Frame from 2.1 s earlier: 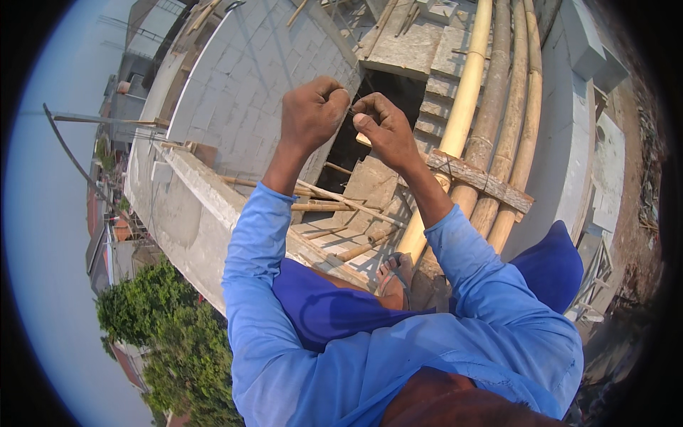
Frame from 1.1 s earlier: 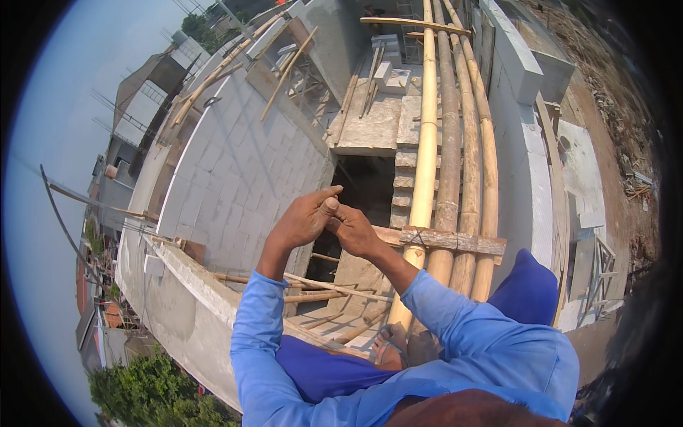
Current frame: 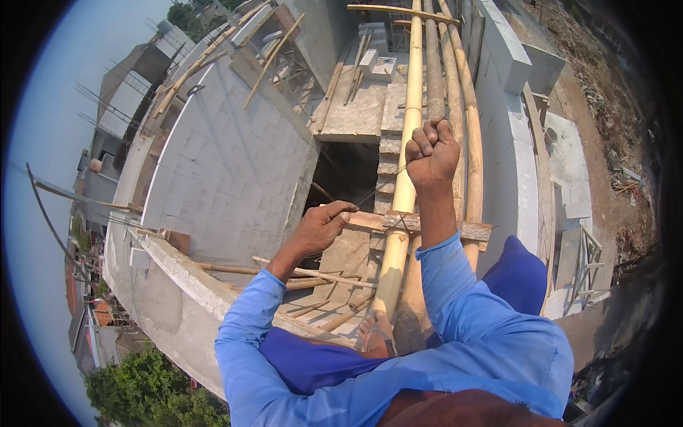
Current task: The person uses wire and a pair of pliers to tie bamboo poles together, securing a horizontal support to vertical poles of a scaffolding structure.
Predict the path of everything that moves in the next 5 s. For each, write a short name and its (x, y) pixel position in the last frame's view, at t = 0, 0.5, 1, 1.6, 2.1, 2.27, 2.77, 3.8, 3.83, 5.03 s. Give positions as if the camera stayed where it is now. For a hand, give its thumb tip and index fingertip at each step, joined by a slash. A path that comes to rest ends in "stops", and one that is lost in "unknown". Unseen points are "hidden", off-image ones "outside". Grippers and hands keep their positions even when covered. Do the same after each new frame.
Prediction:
long dark tie wire strands: (379, 188) (352, 170) (338, 178) (337, 182) (333, 186) (335, 186) (345, 190) (358, 173) (366, 184) (360, 186)
left hand: (350, 214)/(354, 212) (327, 194)/(330, 182) (325, 190)/(325, 182) (324, 194)/(325, 186) (324, 195)/(323, 188) (327, 195)/(326, 188) (339, 202)/(338, 197) (303, 202)/(302, 203) (317, 222)/(315, 223) (268, 234)/(274, 235)
right hand: (442, 119)/(438, 121) (386, 142)/(377, 142) (361, 161)/(363, 160) (357, 170)/(358, 170) (343, 181)/(341, 180) (345, 180)/(344, 178) (361, 175)/(361, 172) (452, 131)/(445, 132) (454, 130)/(446, 131) (474, 132)/(468, 133)

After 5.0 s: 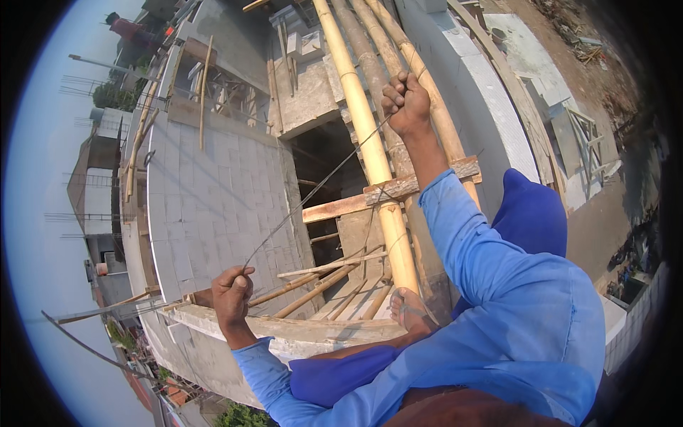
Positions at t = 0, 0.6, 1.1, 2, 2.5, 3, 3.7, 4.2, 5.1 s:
long dark tie wire strands: (313, 192) (314, 182) (315, 174) (408, 156) (360, 152) (420, 199) (448, 212) (418, 166) (421, 116)
left hand: (253, 278)/(261, 274) (256, 249)/(254, 244) (256, 248)/(256, 236) (339, 264)/(347, 257) (285, 233)/(290, 218) (385, 255)/(389, 241) (395, 271)/(395, 272) (351, 184)/(353, 182) (381, 180)/(379, 182)
right hand: (410, 73)/(402, 77) (435, 64)/(419, 67) (436, 59)/(426, 61) outside (472, 56)/(469, 63) (462, 58)/(458, 63) (493, 92)/(482, 88) (509, 131)/(500, 128) (471, 168)/(468, 170)

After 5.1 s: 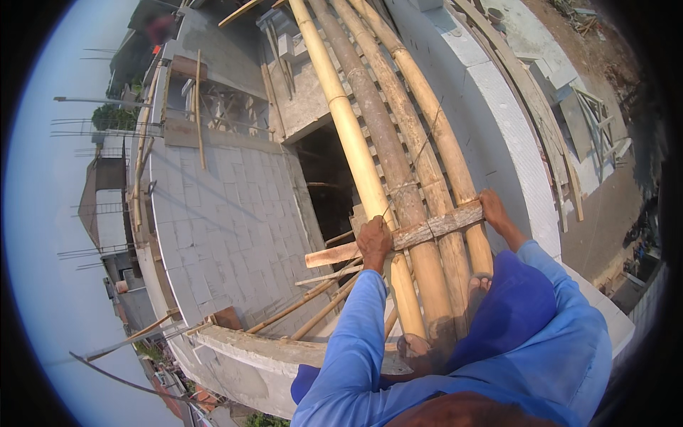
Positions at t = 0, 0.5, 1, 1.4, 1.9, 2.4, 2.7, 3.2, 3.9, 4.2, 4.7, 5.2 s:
long dark tie wire strands: (425, 144) (422, 156) (423, 160) (425, 149) (429, 135) (479, 234) (479, 182) (470, 161) (460, 121) (441, 124) (431, 135) (448, 158)
left hand: (384, 224)/(382, 226) (386, 223)/(383, 226) (385, 227)/(383, 229) (384, 224)/(381, 226) (381, 212)/(378, 209) (478, 253)/(476, 247) (472, 187)/(474, 172) (445, 135)/(434, 136) (380, 119)/(375, 115) (363, 119)/(356, 121) (354, 116)/(352, 114) (398, 151)/(397, 148)
right hand: (482, 199)/(479, 201) (483, 205)/(482, 207) (480, 205)/(479, 210) (475, 204)/(476, 208) (477, 192)/(479, 191) (479, 184)/(469, 178) (496, 203)/(488, 198) (503, 227)/(496, 231) (513, 218)/(508, 226) (513, 212)/(507, 221) (504, 229)/(501, 226) (509, 221)/(504, 222)

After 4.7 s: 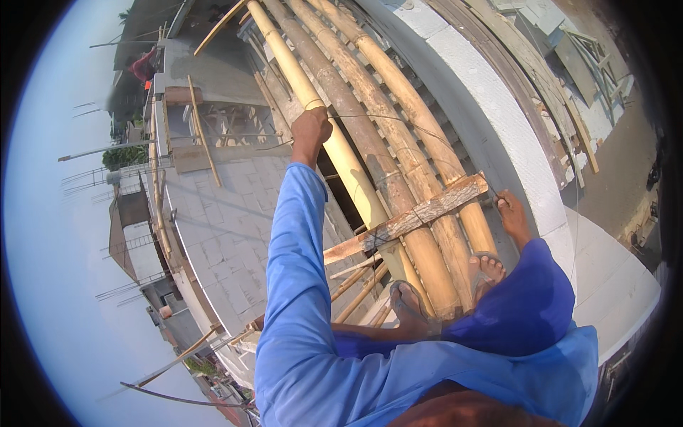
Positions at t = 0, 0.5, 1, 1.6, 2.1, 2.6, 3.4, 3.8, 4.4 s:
long dark tie wire strands: (400, 121) (422, 141) (413, 147) (384, 143) (380, 158) (406, 200) (428, 123) (434, 139) (438, 226)
left hand: (322, 122)/(321, 119) (368, 147)/(368, 142) (354, 145)/(353, 147) (313, 130)/(312, 129) (303, 141)/(304, 136) (311, 224)/(315, 227) (409, 124)/(408, 123) (424, 129)/(420, 128) (424, 253)/(425, 249)
right hand: (500, 201)/(497, 198) (502, 193)/(499, 194) (499, 193)/(497, 195) (485, 200)/(487, 201) (480, 204)/(486, 209) (497, 191)/(498, 195) (495, 193)/(494, 189) (478, 207)/(477, 207) (480, 204)/(481, 210)

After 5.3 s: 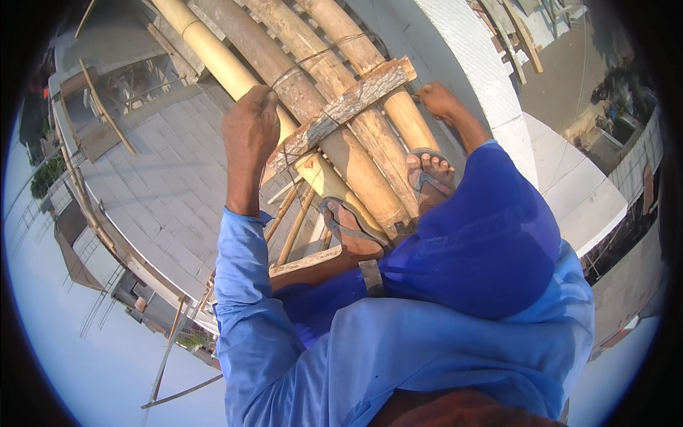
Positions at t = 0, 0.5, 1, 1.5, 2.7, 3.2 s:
long dark tie wire strands: (320, 52) (402, 107) (420, 138) (318, 101) (378, 3) (202, 68)
left hand: (277, 96)/(274, 97) (391, 126)/(393, 125) (403, 148)/(396, 150) (255, 146)/(238, 164) unknown
right hand: (421, 95)/(414, 98) (416, 95)/(411, 100) (423, 99)/(413, 97) (439, 88)/(437, 89) (418, 89)/(419, 95) (415, 49)/(408, 39)

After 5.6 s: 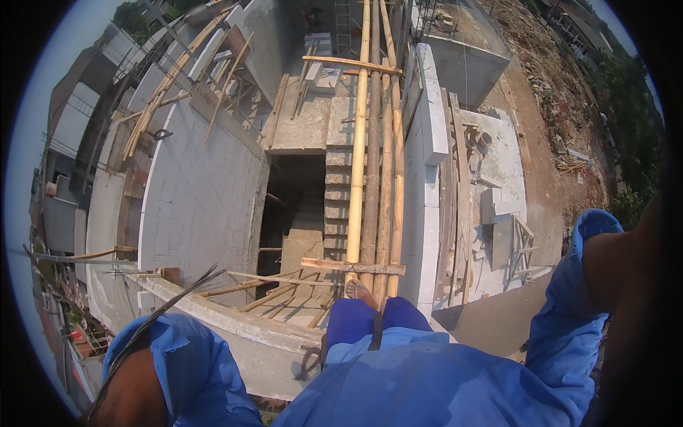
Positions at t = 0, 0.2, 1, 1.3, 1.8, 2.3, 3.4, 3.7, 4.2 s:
long dark tie wire strands: hidden hidden (313, 138) (304, 162) (337, 104) (329, 86) (327, 6) (326, 7) outside
right hand: (553, 282)/(591, 206) (571, 213)/(590, 131) (456, 171)/(454, 163) (446, 164)/(443, 159) (439, 140)/(438, 136) (437, 110)/(437, 108) (439, 30)/(441, 26) outside outside

